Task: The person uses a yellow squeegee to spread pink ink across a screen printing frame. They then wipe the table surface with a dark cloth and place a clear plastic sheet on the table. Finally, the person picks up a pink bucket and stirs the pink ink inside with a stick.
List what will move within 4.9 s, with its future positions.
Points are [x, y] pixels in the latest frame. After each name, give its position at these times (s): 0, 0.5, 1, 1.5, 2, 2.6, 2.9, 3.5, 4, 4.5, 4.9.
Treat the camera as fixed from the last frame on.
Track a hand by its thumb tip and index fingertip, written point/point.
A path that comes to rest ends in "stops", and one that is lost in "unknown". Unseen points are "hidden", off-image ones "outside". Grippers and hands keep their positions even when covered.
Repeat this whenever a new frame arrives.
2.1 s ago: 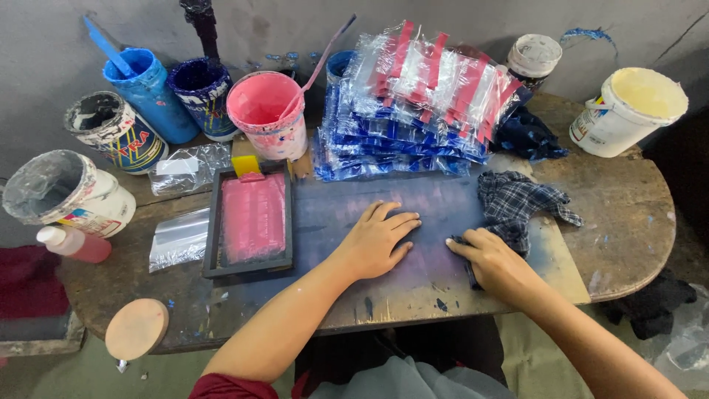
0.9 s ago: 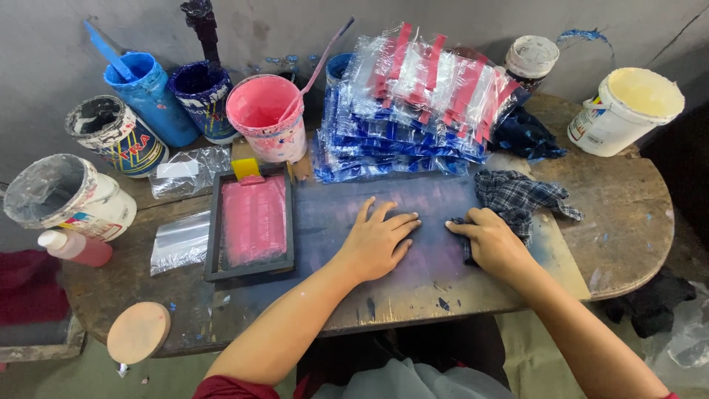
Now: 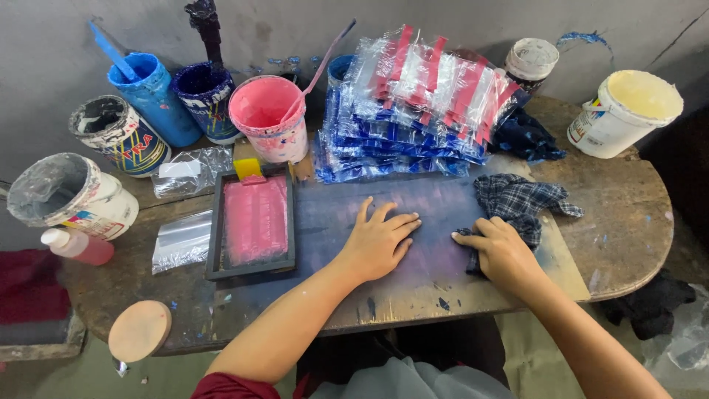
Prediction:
dark plaid cloth: [514, 206] [514, 211] [518, 188] [511, 190] [513, 189] [513, 212] [514, 205] [517, 208] [522, 204] [599, 182] [591, 167]
left hand: [409, 239]/[417, 223] [415, 244]/[416, 225] [415, 244]/[416, 224] [416, 243]/[416, 225] [415, 243]/[415, 225] [415, 243]/[418, 222] [414, 241]/[416, 224] [413, 240]/[416, 224] [470, 224]/[497, 189] [566, 178]/[582, 156] [560, 197]/[569, 170]
right hand: [479, 242]/[461, 243] [482, 264]/[462, 267] [454, 194]/[441, 201] [452, 215]/[432, 223] [438, 189]/[425, 193] [486, 281]/[459, 270] [476, 247]/[458, 248] [493, 276]/[470, 272] [509, 244]/[513, 212] [588, 194]/[601, 177] [567, 192]/[576, 165]

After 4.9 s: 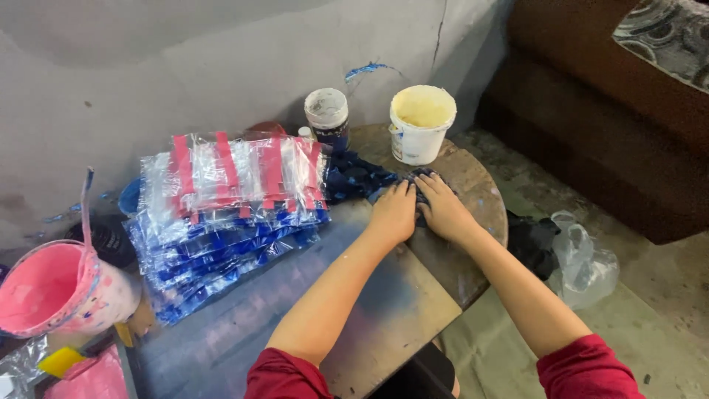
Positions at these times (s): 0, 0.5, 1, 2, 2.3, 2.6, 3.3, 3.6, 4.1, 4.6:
dark plaid cloth: [419, 186] [415, 202] [421, 206] stops
left hand: [416, 214]/[412, 186] [400, 224]/[400, 190] [222, 329]/[216, 292] outside outside outside outside outside outside outside
right hand: [420, 206]/[416, 180] [418, 195]/[415, 172] [280, 265]/[281, 262] outside outside outside outside outside outside outside

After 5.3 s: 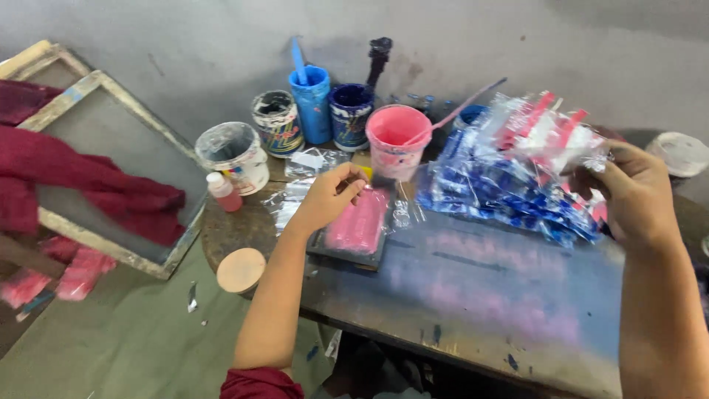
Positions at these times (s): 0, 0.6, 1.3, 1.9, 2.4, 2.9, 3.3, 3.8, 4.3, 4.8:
clear plastic sheet: [476, 188] [507, 259] [520, 263] [519, 259] [516, 259] [510, 260] [475, 257] stops
small black screen printing frame with pink ink: [354, 224] [354, 224] [354, 224] [354, 224] [354, 224] [354, 224] [354, 224] [357, 222] [351, 220] [428, 245]
yellow squeegee: [366, 174] [366, 174] [366, 174] [366, 174] [366, 174] [366, 174] [366, 174] [364, 176] [356, 176] [426, 192]
left hand: [361, 183]/[366, 183] [407, 222]/[410, 221] [437, 272]/[450, 242] [415, 266]/[426, 239] [414, 263]/[426, 238] [412, 262]/[423, 234] [426, 253]/[425, 228] [332, 194]/[336, 188] [314, 212]/[317, 204] [383, 243]/[386, 228]
right hand: [584, 157]/[574, 166] [580, 301]/[602, 327] [556, 283]/[550, 267] [551, 286]/[538, 262] [552, 286]/[539, 263] [548, 277]/[540, 261] [537, 270]/[533, 259] [457, 245]/[444, 223] [390, 221]/[387, 200] [484, 239]/[480, 220]

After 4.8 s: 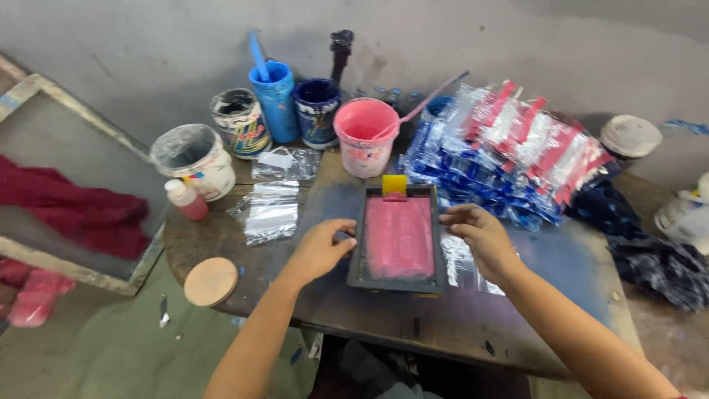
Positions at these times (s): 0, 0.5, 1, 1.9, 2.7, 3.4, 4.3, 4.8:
small black screen printing frame with pink ink: [399, 238] [489, 271] [524, 278] [512, 277] [513, 276] [517, 275] [510, 273] [510, 274]
yellow squeegee: [394, 185] [483, 214] [507, 220] stops
left hand: [353, 240]/[356, 225] [444, 278]/[443, 251] [470, 272]/[477, 257] [451, 262]/[463, 256] [449, 261]/[463, 253] [445, 259]/[468, 253] [440, 256]/[461, 255] [459, 264]/[461, 254]
right hand: [452, 229]/[448, 210] [553, 256]/[549, 247] [582, 259]/[581, 254] [571, 261]/[568, 257] [572, 260]/[569, 257] [574, 262]/[571, 256] [568, 261]/[563, 256] [557, 261]/[555, 255]

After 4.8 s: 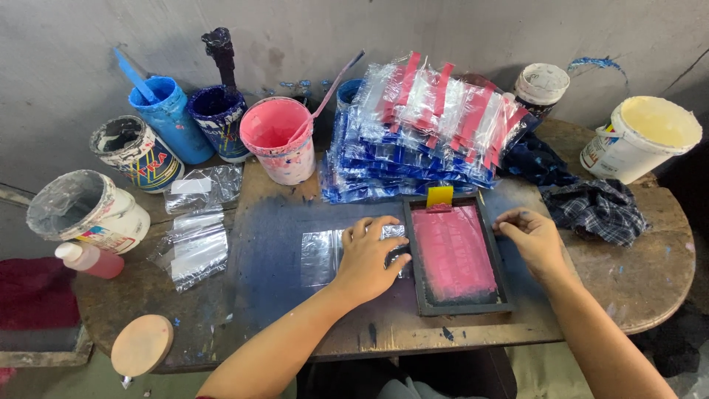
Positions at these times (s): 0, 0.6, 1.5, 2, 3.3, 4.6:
pink ink bucket: [280, 139] [280, 139] [280, 139] [280, 139] [306, 152] [348, 198]
long pink-stained stirring stick: [327, 99] [327, 99] [327, 99] [327, 99] [376, 157] [420, 214]
left hand: [404, 256]/[405, 245] [416, 265]/[406, 239] [419, 262]/[410, 243] [313, 183]/[283, 168] [319, 176]/[256, 148] [347, 215]/[311, 170]
right hand: [499, 225]/[496, 220] [493, 227]/[494, 221] [490, 230]/[492, 228] [442, 210]/[440, 205] [404, 154]/[396, 135] [444, 223]/[429, 222]

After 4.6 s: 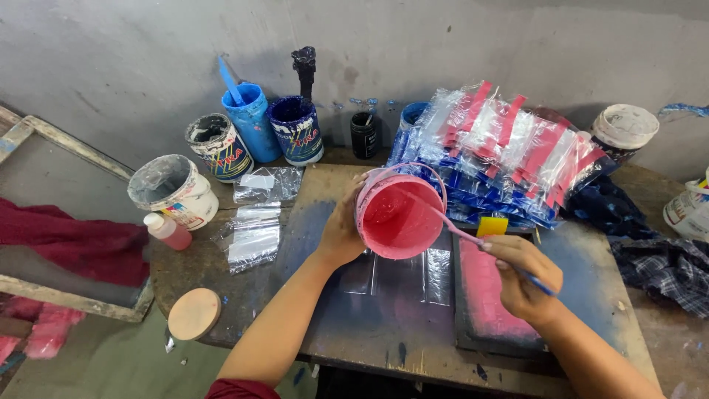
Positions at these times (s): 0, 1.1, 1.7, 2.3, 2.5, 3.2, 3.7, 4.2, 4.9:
long pink-stained stirring stick: [471, 238] [451, 267] [465, 269] [484, 257] [466, 264] [466, 268] [454, 265] [482, 256] [461, 273]
left hand: [395, 228]/[368, 181] [391, 241]/[370, 187] [393, 243]/[371, 192] [396, 240]/[371, 189] [394, 241]/[371, 191] [392, 236]/[368, 189] [387, 236]/[369, 186] [388, 240]/[378, 191] [386, 239]/[377, 188]
right hand: [494, 252]/[479, 249] [486, 288]/[466, 283] [497, 285]/[483, 282] [501, 274]/[485, 267] [495, 278]/[476, 273] [494, 291]/[475, 282] [473, 306]/[465, 291] [494, 276]/[488, 270] [471, 304]/[468, 289]

